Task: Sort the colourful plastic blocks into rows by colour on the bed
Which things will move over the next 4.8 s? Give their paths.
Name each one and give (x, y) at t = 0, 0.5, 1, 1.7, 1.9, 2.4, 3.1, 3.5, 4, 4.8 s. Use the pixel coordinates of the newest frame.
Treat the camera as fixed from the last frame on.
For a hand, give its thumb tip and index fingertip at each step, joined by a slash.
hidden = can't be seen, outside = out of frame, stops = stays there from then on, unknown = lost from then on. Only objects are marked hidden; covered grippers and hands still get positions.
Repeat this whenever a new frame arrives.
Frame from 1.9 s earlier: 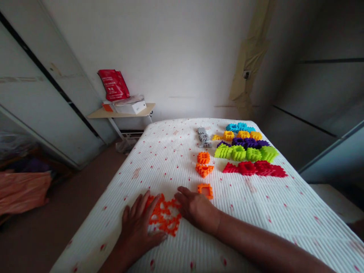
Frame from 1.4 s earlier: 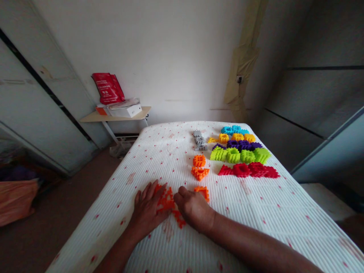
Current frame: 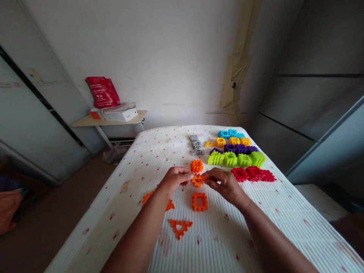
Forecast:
left hand: (194, 177)/(192, 179) (193, 168)/(193, 169) (187, 176)/(190, 169) (185, 176)/(188, 168) (180, 177)/(184, 170) (176, 179)/(180, 174) (195, 186)/(192, 168) (195, 185)/(194, 169) (195, 184)/(194, 169) (176, 244)/(181, 232)
right hand: (206, 181)/(203, 178) (207, 178)/(204, 175) (206, 179)/(203, 178) (206, 179)/(203, 174) (206, 178)/(204, 174) (206, 177)/(203, 175) (210, 182)/(204, 173) (206, 182)/(203, 179) (206, 181)/(204, 180) (213, 174)/(208, 172)

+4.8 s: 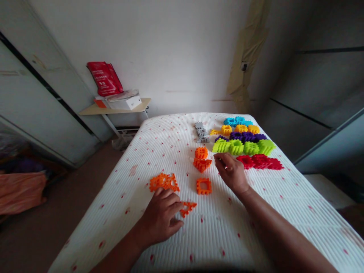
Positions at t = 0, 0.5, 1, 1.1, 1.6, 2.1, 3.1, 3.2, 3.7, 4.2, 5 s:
orange triangle block: (187, 208) (181, 195) (192, 162) (197, 163) (202, 165) stops
left hand: (181, 221)/(186, 211) (174, 199)/(177, 201) (192, 168)/(189, 167) (194, 169)/(192, 168) (196, 168)/(192, 159) (194, 160)/(199, 156) (192, 160)/(197, 156) (192, 160)/(196, 156) (192, 160)/(196, 156) (193, 161)/(196, 157) (190, 158)/(193, 154)
right hand: (218, 160)/(213, 159) (224, 158)/(219, 157) (206, 169)/(204, 163) (207, 167)/(206, 162) (211, 164)/(212, 165) (212, 157)/(214, 156) (210, 158)/(211, 160) (210, 158)/(211, 160) (212, 158)/(211, 161) stops

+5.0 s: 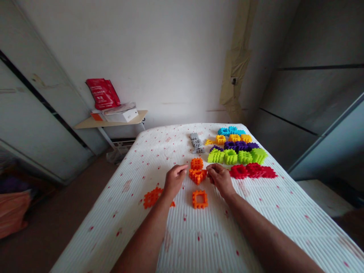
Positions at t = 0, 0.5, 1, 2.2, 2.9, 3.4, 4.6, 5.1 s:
orange triangle block: hidden (169, 200) (170, 199) (192, 178) (198, 174) stops
left hand: (185, 170)/(188, 166) (169, 210)/(168, 206) (168, 204)/(170, 205) (186, 175)/(182, 168) (191, 173)/(188, 172) (194, 170)/(191, 169) (187, 172)/(192, 168) (187, 173)/(190, 167)
right hand: (208, 167)/(208, 170) (212, 165)/(212, 169) (214, 166)/(214, 169) (200, 184)/(198, 180) (209, 173)/(207, 167) (209, 168)/(210, 169) (205, 167)/(204, 170) (206, 166)/(206, 168)

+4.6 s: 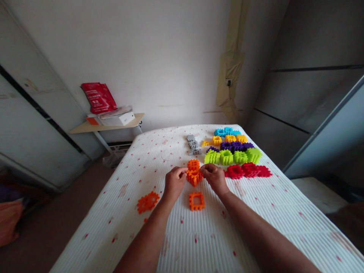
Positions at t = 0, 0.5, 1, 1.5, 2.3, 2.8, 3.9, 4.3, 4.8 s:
small orange square block: (152, 199) (152, 199) (152, 199) (152, 199) (152, 199) (152, 199) (154, 195) (152, 195) (186, 156)
orange square window block: (143, 204) (143, 204) (143, 204) (144, 203) (152, 196) (130, 193) stops
left hand: (184, 174)/(189, 170) (183, 175)/(186, 169) (145, 191)/(149, 189) (145, 208)/(147, 196) (154, 201)/(153, 191) (139, 194)/(129, 181) stops
right hand: (202, 169)/(201, 171) (203, 168)/(202, 170) (209, 166)/(209, 169) (206, 171)/(205, 174) (211, 168)/(210, 171) (165, 196)/(162, 190) (164, 185)/(162, 182) (161, 200)/(159, 190) (195, 160)/(189, 152)

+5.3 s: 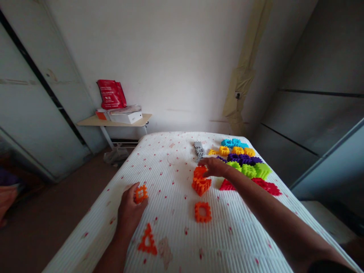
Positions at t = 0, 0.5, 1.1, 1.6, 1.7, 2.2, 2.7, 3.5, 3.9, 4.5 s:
orange square window block: (140, 194) (141, 194) (141, 193) (163, 187) (165, 188) (170, 190) (167, 190) (201, 170) stops
left hand: (145, 196)/(138, 184) (145, 196)/(139, 183) (145, 196)/(137, 182) (166, 193)/(158, 176) (168, 193)/(160, 176) (166, 198)/(161, 181) (165, 195)/(157, 178) (156, 191)/(151, 181) (157, 191)/(151, 181) (153, 192)/(148, 182)
right hand: (205, 176)/(198, 166) (204, 177)/(198, 167) (206, 173)/(199, 163) (170, 191)/(166, 178) (171, 190)/(166, 181) (176, 190)/(170, 185) (172, 193)/(167, 186) (206, 176)/(199, 166) (205, 177)/(199, 167) (206, 174)/(200, 164)

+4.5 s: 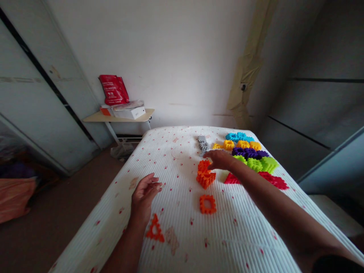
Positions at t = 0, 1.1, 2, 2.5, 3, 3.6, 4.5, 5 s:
orange triangle block: (155, 230) (176, 190) (210, 183) (208, 175) stops
left hand: (159, 184)/(154, 174) (170, 190)/(173, 194) (208, 191)/(212, 192) (184, 180)/(186, 182) (188, 182)/(187, 182) (188, 183)/(187, 183) unknown
right hand: (210, 167)/(204, 157) (216, 201)/(211, 199) (219, 186)/(213, 187) (218, 174)/(213, 176) (216, 175)/(212, 177) (215, 174)/(212, 176) (239, 225)/(242, 232) (239, 226)/(241, 232)

